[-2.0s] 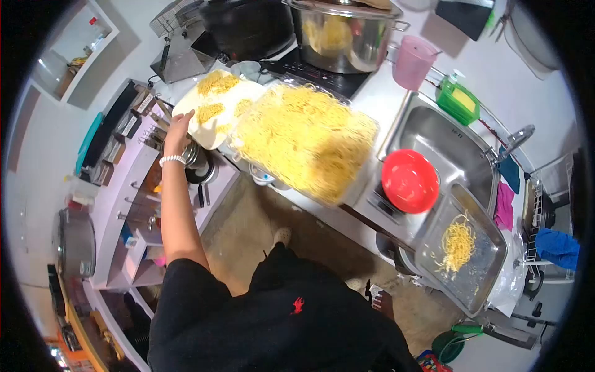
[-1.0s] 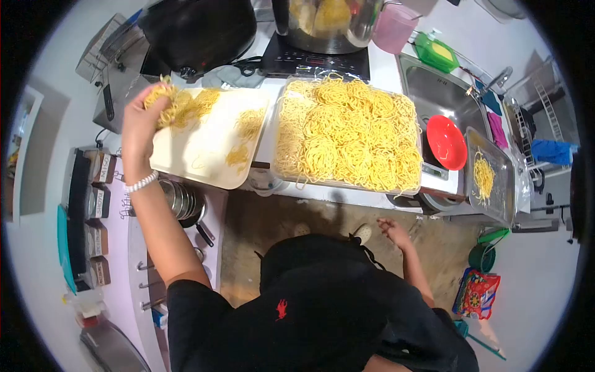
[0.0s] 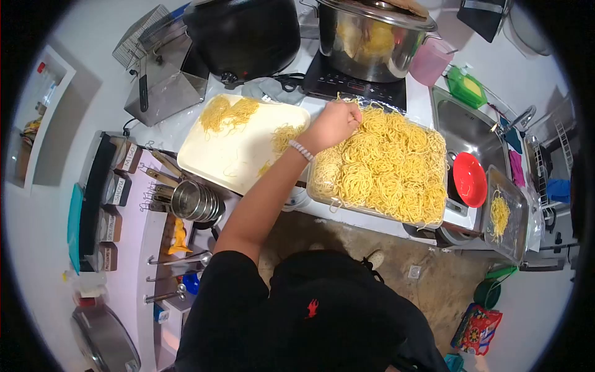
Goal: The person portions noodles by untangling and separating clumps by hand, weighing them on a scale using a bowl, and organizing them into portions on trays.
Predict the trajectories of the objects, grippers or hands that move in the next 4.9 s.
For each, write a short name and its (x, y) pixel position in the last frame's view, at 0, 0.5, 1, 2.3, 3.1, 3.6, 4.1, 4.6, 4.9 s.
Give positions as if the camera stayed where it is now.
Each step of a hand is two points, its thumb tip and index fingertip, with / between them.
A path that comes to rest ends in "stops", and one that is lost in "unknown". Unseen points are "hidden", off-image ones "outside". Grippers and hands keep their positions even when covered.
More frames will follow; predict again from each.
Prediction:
yellow noodle portion: (215, 113) (215, 113) (214, 130) (159, 103) outside (342, 135) (345, 134) (338, 134) (338, 134)
yellow noodle portion: hidden hidden hidden (226, 133) (226, 133) (226, 133) (226, 133) (227, 130) (231, 145)
left hand: (355, 114)/(357, 112) (226, 131)/(203, 130) (219, 136)/(209, 129) (161, 99)/(157, 92) outside (340, 135)/(350, 126) (343, 146)/(354, 133) (233, 133)/(220, 120) (233, 139)/(233, 129)
right hand: (389, 294)/(388, 292) (388, 284)/(385, 283) (386, 283)/(385, 282) (384, 278)/(382, 279) (382, 286)/(380, 286) (379, 290)/(378, 291) (377, 289)/(375, 289) (378, 287)/(377, 286) (380, 284)/(378, 285)

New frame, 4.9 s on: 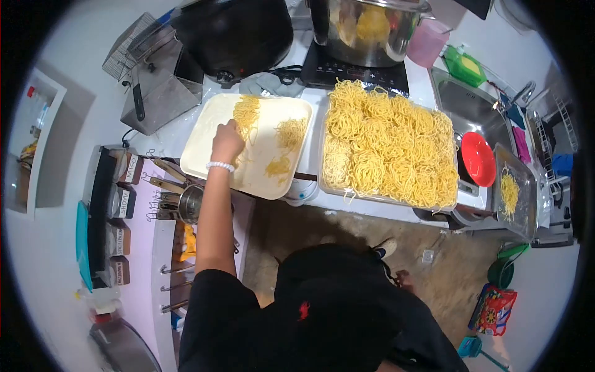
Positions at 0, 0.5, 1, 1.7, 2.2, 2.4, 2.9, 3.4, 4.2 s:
yellow noodle portion: (234, 144) (230, 158) (237, 152) (159, 98) (131, 31) outside (152, 71) (227, 138) (227, 138)
tangled yellow noodle clump: (373, 133) (373, 133) (373, 133) (373, 133) (373, 133) (373, 133) (371, 132) (385, 115) (389, 118)
left hand: (235, 138)/(234, 128) (213, 148)/(210, 130) (246, 154)/(236, 145) (149, 82)/(154, 76) (111, 10)/(121, 2) unknown
right hand: (396, 272)/(395, 272) (393, 277)/(393, 276) (397, 262)/(394, 263) (392, 250)/(390, 245) (368, 254)/(362, 243) (386, 160)/(384, 151) (378, 147)/(365, 122) (391, 128)/(387, 105) (408, 109)/(390, 97)

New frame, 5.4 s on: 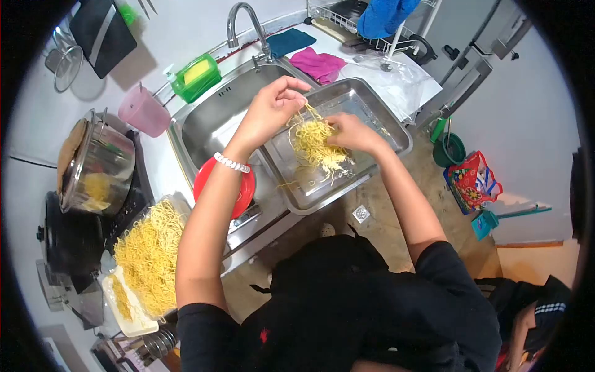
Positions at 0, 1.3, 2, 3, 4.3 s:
tangled yellow noodle clump: (312, 136) (312, 146) (319, 146) stops
small bunch of noodle strands: hidden (289, 135) (309, 58) (126, 179) (360, 186)
left hand: (303, 102)/(308, 89) (300, 135)/(297, 126) (315, 32)/(306, 34) (91, 206)/(91, 177) (362, 189)/(368, 175)
right hand: (322, 138)/(317, 123) (315, 130)/(318, 123) (311, 87)/(298, 87) (274, 198)/(277, 193) (363, 174)/(343, 179)

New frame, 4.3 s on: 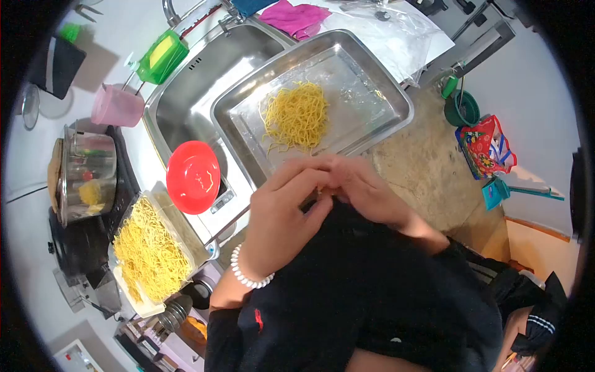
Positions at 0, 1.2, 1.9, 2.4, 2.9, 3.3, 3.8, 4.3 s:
yellow noodle portion: hidden hidden (136, 262) (113, 283) (139, 258) stops
left hand: (325, 195)/(331, 179) (134, 272)/(131, 270) (137, 279)/(127, 268) (116, 298)/(108, 288) (139, 277)/(130, 266) (128, 288)/(123, 281) (134, 293)/(132, 290) (211, 276)/(212, 271)
right hand: (323, 179)/(304, 178) (352, 128)/(351, 130) (334, 243)/(335, 245) (313, 231)/(314, 231) (324, 232)/(325, 231) (303, 229)/(305, 228) (314, 242)/(314, 239) (298, 114)/(301, 98)

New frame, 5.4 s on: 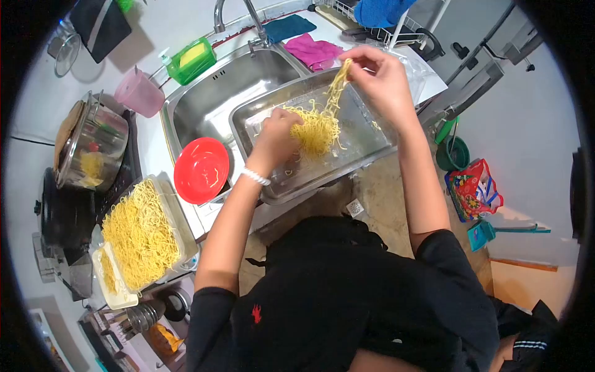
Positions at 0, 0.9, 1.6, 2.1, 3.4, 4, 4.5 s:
tangled yellow noodle clump: (316, 128) (325, 136) (327, 138) (326, 135) (330, 135) (333, 130) (326, 133)
handful of loose yellow noodles: hidden hidden hidden hidden hidden (316, 76) (340, 88)
left hand: (292, 132)/(296, 120) outside/(295, 8) (335, 40)/(327, 36) (329, 104)/(329, 90) (321, 100)/(322, 85) (307, 51)/(299, 51) (342, 94)/(347, 56)
right hand: (348, 66)/(341, 61) (342, 120)/(345, 117) (333, 106)/(334, 104) (330, 118)/(331, 91) (367, 110)/(361, 98) (358, 123)/(357, 110) (352, 87)/(349, 62)

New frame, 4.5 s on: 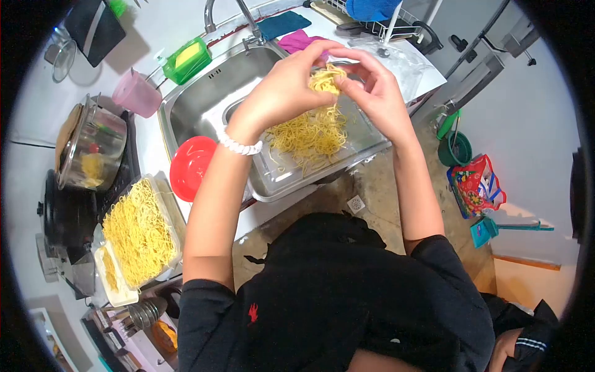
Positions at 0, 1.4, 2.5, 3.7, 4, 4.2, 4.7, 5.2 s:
tangled yellow noodle clump: (311, 128) (287, 133) stops
handful of loose yellow noodles: (325, 82) (285, 65) (100, 115) (198, 171) (195, 175) (195, 175) (197, 174) (168, 174)
left hand: (327, 88)/(332, 49) (283, 35)/(282, 44) (44, 103)/(60, 93) (196, 168)/(194, 164) (172, 175)/(170, 168) (175, 169)/(173, 170) (184, 174)/(182, 178) (115, 154)/(120, 152)
right hand: (338, 81)/(334, 55) (284, 110)/(286, 108) (337, 119)/(336, 109) (332, 136)/(328, 126) unknown

